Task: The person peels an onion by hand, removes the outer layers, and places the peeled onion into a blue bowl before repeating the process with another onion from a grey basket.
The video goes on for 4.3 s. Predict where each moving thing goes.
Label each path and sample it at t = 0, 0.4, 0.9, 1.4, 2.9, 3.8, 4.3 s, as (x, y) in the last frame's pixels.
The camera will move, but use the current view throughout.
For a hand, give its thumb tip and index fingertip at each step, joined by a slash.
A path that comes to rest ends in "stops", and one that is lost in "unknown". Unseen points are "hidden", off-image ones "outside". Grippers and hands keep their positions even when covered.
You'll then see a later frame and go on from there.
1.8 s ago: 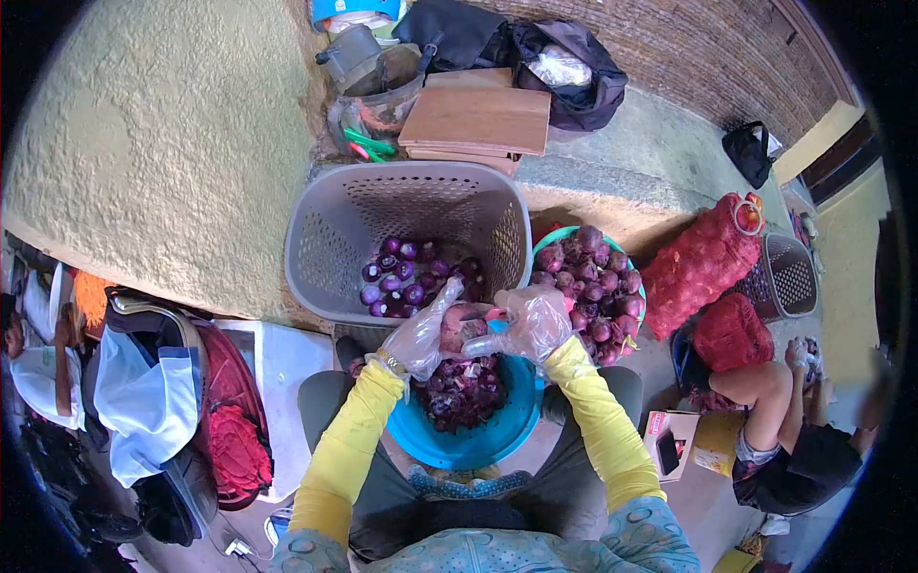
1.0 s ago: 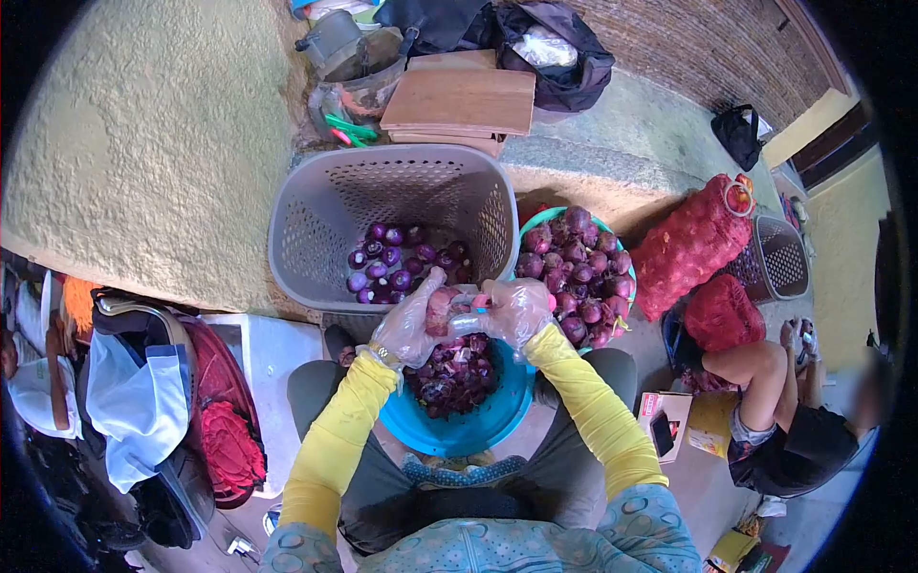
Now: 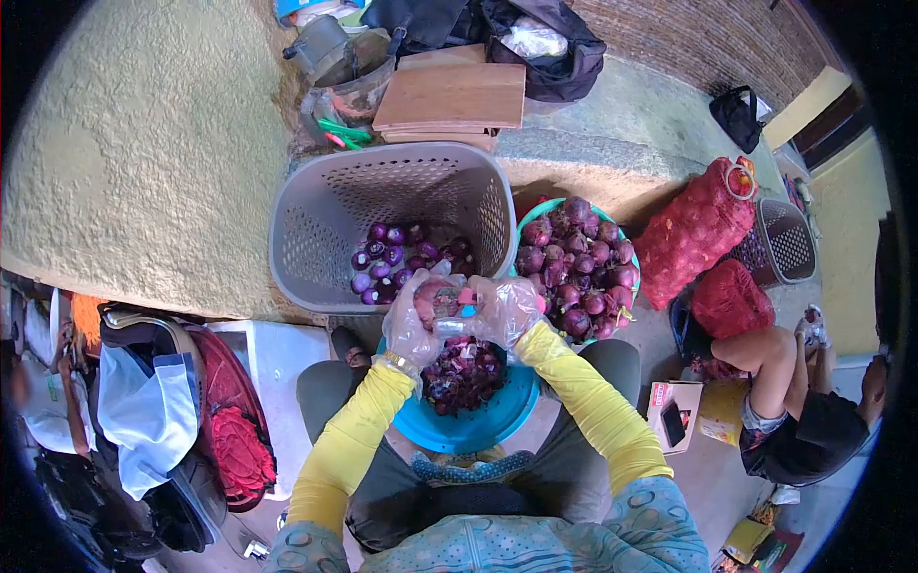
small pink-handled knife: (463, 297) (458, 297) (462, 296) (457, 296) (467, 278) (466, 276) (465, 270)
left hand: (424, 277)/(440, 270) (440, 298)/(437, 273) (424, 275)/(446, 275) (412, 274)/(431, 266) (410, 256)/(444, 251) (408, 252)/(449, 261) (404, 251)/(448, 256)
right hand: (444, 330)/(475, 299) (438, 322)/(467, 300) (447, 337)/(475, 295) (439, 324)/(466, 298) (469, 295)/(472, 286) (474, 286)/(482, 280) (478, 282)/(478, 268)

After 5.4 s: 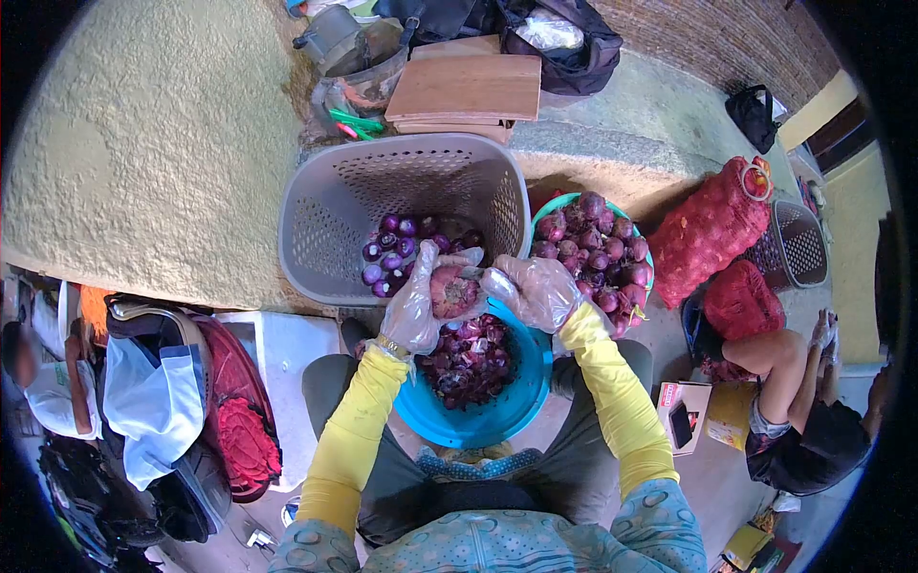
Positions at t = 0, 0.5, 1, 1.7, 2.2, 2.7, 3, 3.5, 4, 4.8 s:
small pink-handled knife: (480, 272) (483, 274) (485, 288) (485, 290) (481, 285) (472, 292) (481, 280) (471, 288) (480, 285) (488, 284)
left hand: (425, 245)/(470, 261) (424, 246)/(469, 264) (440, 252)/(480, 278) (446, 254)/(480, 275) (455, 283)/(465, 265) (448, 286)/(446, 267) (454, 277)/(464, 256) (454, 284)/(436, 256) (444, 266)/(464, 261) (448, 257)/(472, 259)
right hand: (489, 284)/(499, 275) (489, 286)/(500, 279) (487, 298)/(480, 277) (481, 312)/(480, 278) (465, 330)/(498, 286) (453, 328)/(484, 296) (465, 323)/(495, 283) (453, 322)/(483, 290) (463, 325)/(492, 283) (472, 316)/(504, 287)

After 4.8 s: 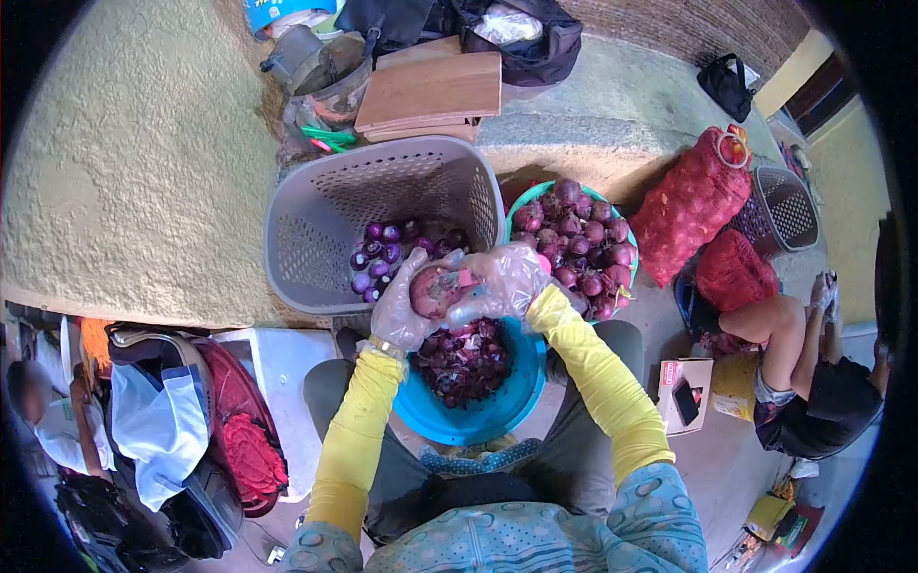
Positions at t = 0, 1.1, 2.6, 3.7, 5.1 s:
left hand: (422, 256)/(445, 256) (404, 267)/(420, 258) (454, 306)/(425, 267) (394, 256)/(431, 252) (400, 258)/(423, 246)

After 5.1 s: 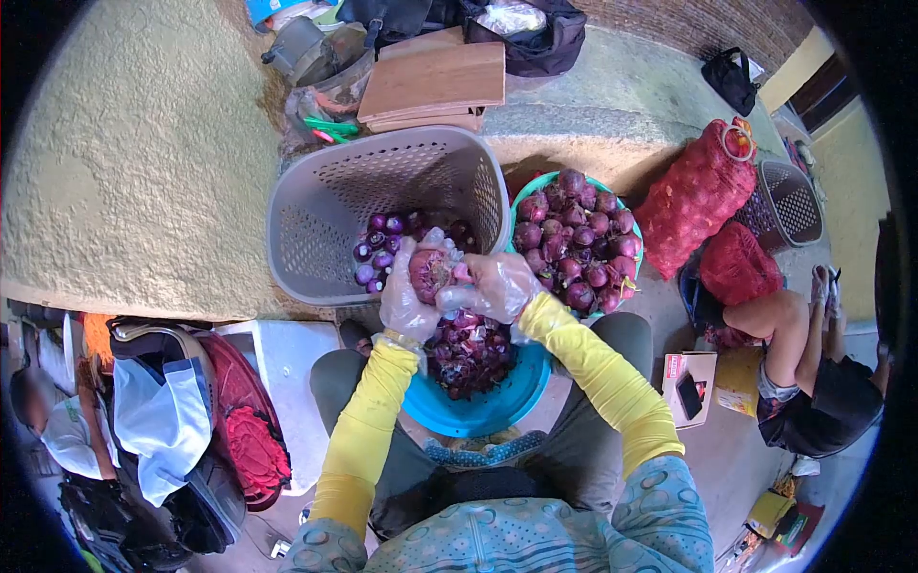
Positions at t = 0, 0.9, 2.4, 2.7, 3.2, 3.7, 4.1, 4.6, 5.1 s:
large red onion: (430, 274) (432, 276) (426, 274) (434, 286) (441, 365) (446, 375) (445, 372) (442, 366) (439, 365)
small pink-handled knife: (458, 271) (460, 270) (455, 281) (464, 290) (470, 362) (476, 381) (474, 381) (468, 375) (463, 374)
left hand: (403, 247)/(427, 235) (403, 239)/(440, 243) (391, 252)/(420, 243) (431, 279)/(435, 257) (447, 365)/(438, 333) (417, 354)/(441, 340) (412, 350)/(433, 341) (410, 346)/(435, 332) (412, 343)/(438, 332)
right hand: (443, 301)/(468, 270) (442, 299)/(461, 270) (436, 301)/(462, 287) (446, 307)/(469, 301) (445, 393)/(469, 353) (450, 415)/(475, 379) (444, 412)/(468, 368) (446, 400)/(471, 379) (441, 400)/(470, 377)

